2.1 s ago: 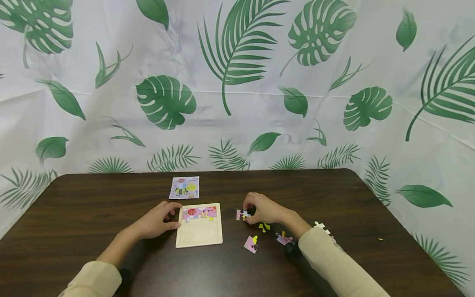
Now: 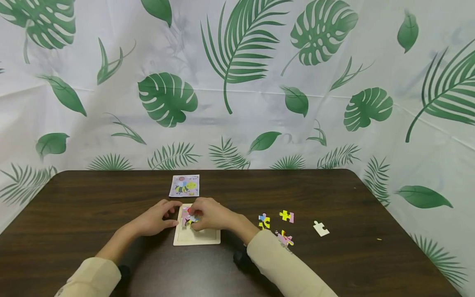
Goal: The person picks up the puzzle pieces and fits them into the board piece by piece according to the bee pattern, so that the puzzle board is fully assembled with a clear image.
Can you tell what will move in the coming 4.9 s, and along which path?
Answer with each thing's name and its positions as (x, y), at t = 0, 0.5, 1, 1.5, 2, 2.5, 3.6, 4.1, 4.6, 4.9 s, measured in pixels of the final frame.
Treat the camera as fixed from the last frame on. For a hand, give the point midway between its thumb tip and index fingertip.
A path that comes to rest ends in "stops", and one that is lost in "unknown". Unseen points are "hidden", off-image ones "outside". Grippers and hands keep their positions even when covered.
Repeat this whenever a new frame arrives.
right hand: (194, 222) (194, 222) (193, 222) (194, 223) (194, 223) (194, 223) (210, 215) (236, 212) (259, 213) (269, 218)

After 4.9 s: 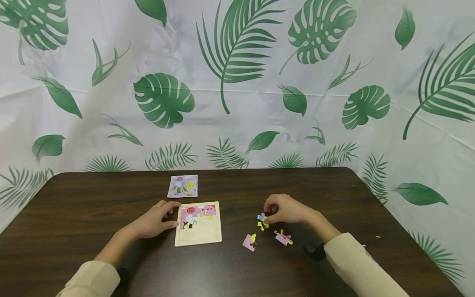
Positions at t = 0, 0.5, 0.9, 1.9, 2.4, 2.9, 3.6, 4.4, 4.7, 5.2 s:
puzzle piece with bee stripes and blue wing: (263, 221) (263, 222) (263, 222) (262, 221) (263, 220) (251, 215) (218, 216) (198, 222) stops
right hand: (268, 218) (268, 223) (268, 223) (268, 223) (268, 221) (257, 215) (225, 217) (204, 223) stops

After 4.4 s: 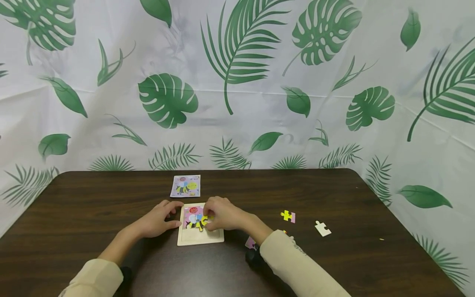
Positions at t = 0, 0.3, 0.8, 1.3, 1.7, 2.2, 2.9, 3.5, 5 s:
right hand: (207, 223) (207, 223) (206, 222) (205, 223) (205, 223) (211, 217) (241, 210) (277, 210) (294, 218)

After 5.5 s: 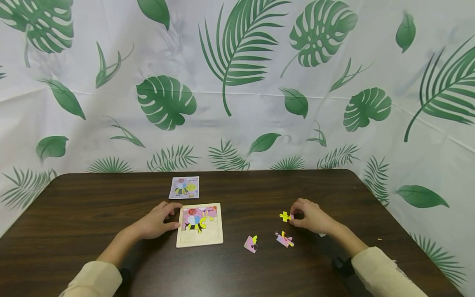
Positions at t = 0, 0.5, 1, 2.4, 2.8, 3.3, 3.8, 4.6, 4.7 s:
yellow and pink puzzle piece with bee face: (286, 217) (286, 217) (281, 214) (219, 220) (209, 222) stops
right hand: (293, 219) (293, 219) (288, 216) (226, 220) (217, 223) stops

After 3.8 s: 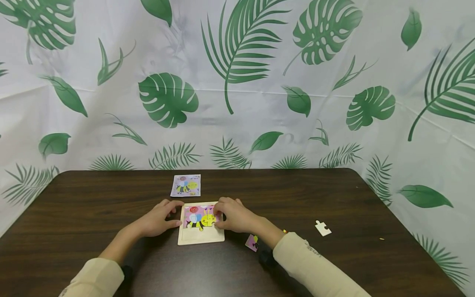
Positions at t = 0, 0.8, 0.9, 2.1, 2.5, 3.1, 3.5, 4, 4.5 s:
right hand: (217, 223) (217, 222) (217, 222) (217, 220) (226, 219) (246, 223) (253, 230) (258, 239) (260, 244)

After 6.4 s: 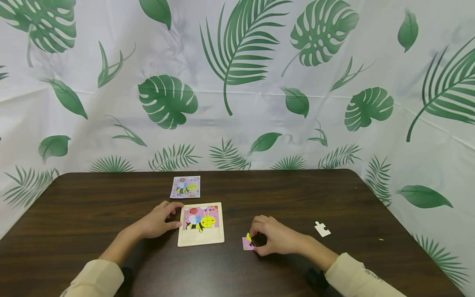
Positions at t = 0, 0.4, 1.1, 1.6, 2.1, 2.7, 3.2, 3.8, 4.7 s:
pink corner puzzle piece: (249, 243) (248, 241) (230, 233) (211, 232) (193, 233) (188, 234) stops
right hand: (255, 244) (255, 242) (236, 234) (218, 232) (201, 233) (195, 234) stops

